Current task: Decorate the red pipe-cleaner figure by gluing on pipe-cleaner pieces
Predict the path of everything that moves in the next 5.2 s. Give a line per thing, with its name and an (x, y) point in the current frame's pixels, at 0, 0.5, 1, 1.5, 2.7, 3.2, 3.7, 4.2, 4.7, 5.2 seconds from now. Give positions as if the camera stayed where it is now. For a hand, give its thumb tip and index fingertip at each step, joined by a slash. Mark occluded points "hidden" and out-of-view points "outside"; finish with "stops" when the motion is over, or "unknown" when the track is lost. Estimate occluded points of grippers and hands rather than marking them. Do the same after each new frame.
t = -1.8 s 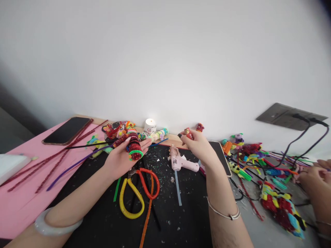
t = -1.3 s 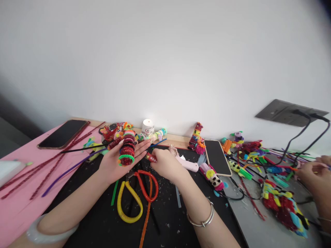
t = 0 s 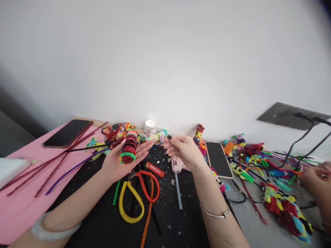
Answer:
right hand: (168, 136)/(166, 142) (159, 148)/(159, 143) (158, 141)/(159, 151) (159, 145)/(158, 146) (164, 152)/(157, 162) (156, 155)/(158, 155) (159, 145)/(159, 153) (161, 144)/(163, 151) (159, 148)/(152, 145) (157, 143)/(157, 147)

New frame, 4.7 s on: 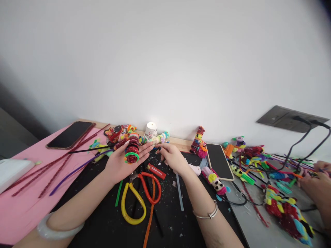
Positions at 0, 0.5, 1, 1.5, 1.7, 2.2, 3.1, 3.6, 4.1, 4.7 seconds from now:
red pipe-cleaner figure with green trim: (133, 149) (134, 149) (135, 149) (147, 158) (148, 160) (156, 157) (164, 151) (165, 153) (166, 153) (157, 148)
left hand: (132, 142)/(144, 138) (132, 143)/(145, 140) (135, 143)/(144, 141) (153, 165)/(150, 153) (153, 167)/(151, 155) (157, 167)/(156, 152) (155, 163)/(155, 151) (155, 163)/(155, 153) (159, 167)/(158, 155) (157, 161)/(157, 154)
right hand: (160, 149)/(154, 147) (159, 145)/(159, 149) (160, 154)/(154, 152) (159, 161)/(153, 150) (153, 162)/(151, 150) (161, 155)/(155, 146) (167, 149)/(165, 140) (167, 150)/(165, 141) (168, 146)/(166, 142) (172, 142)/(171, 143)

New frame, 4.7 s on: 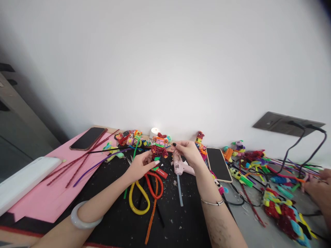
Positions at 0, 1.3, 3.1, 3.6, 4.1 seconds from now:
red pipe-cleaner figure with green trim: (159, 150) (161, 154) hidden hidden (116, 174)
right hand: (173, 145)/(172, 146) (164, 152)/(162, 146) (167, 142)/(168, 142) (181, 130)/(178, 130) (180, 130)/(181, 138)

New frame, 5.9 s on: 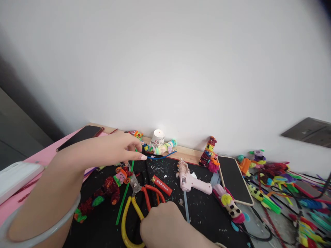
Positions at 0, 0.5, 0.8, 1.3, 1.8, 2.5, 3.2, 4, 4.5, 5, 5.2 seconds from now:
orange pipe cleaner: (158, 198) (154, 184) (157, 171) (159, 168) (157, 162) (181, 154) (173, 190) (167, 200) (187, 205) (204, 217) (196, 204)
pale pink glue gun: (191, 181) (191, 181) (191, 181) (191, 181) (191, 181) (191, 181) (191, 181) (192, 171) (195, 170) stops
right hand: (153, 233)/(147, 238) (158, 175)/(156, 182) (158, 160)/(159, 164) (158, 165)/(163, 173) (153, 168)/(153, 180) (192, 157)/(185, 148) (161, 195)/(166, 183) (203, 182)/(198, 171) (172, 197)/(177, 204) (177, 196)/(179, 213) (178, 197)/(183, 219)

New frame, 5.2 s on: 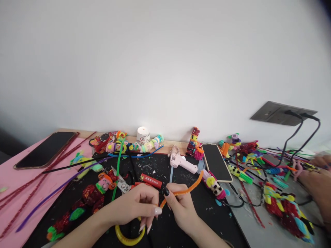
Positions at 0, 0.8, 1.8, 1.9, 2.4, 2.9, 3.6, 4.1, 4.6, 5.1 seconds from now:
orange pipe cleaner: (181, 192) (184, 192) (185, 189) (185, 188) (186, 188) (186, 190) (174, 194) (166, 194) (179, 200) (181, 185)
left hand: (163, 211)/(152, 217) (164, 196)/(153, 206) (160, 195)/(157, 200) (159, 194)/(158, 199) (159, 195)/(155, 206) (158, 190)/(158, 198) (159, 179)/(160, 187) (158, 178)/(158, 188) (158, 179)/(151, 191) (160, 183)/(155, 197)
right hand: (165, 189)/(171, 209) (164, 187)/(168, 205) (169, 181)/(171, 199) (169, 181)/(171, 199) (168, 181)/(171, 198) (169, 183)/(170, 200) (166, 187)/(162, 194) (160, 191)/(155, 193) (161, 192)/(159, 199) (168, 186)/(166, 201)

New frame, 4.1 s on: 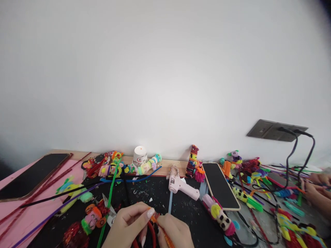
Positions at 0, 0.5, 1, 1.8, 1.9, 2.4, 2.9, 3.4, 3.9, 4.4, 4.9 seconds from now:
orange pipe cleaner: (164, 232) (180, 240) (181, 218) (180, 214) (180, 216) (182, 215) (175, 203) (179, 212) (182, 219) (187, 225) (184, 228)
left hand: (154, 210)/(155, 222) (154, 211)/(146, 228) (157, 217)/(151, 237) (159, 229)/outside (161, 238)/outside (157, 221)/(154, 239) (159, 233)/outside (156, 227)/(158, 231) (154, 223)/(157, 233) (155, 224)/(157, 232) (158, 227)/(157, 240)
right hand: (157, 227)/(151, 230) (158, 230)/(156, 239) (167, 221)/(164, 243) (163, 223)/(162, 244) (162, 227)/outside (164, 218)/(162, 234) (162, 219)/(165, 241) (162, 216)/(164, 234) (161, 218)/(161, 233) (164, 217)/outside (163, 219)/(164, 247)

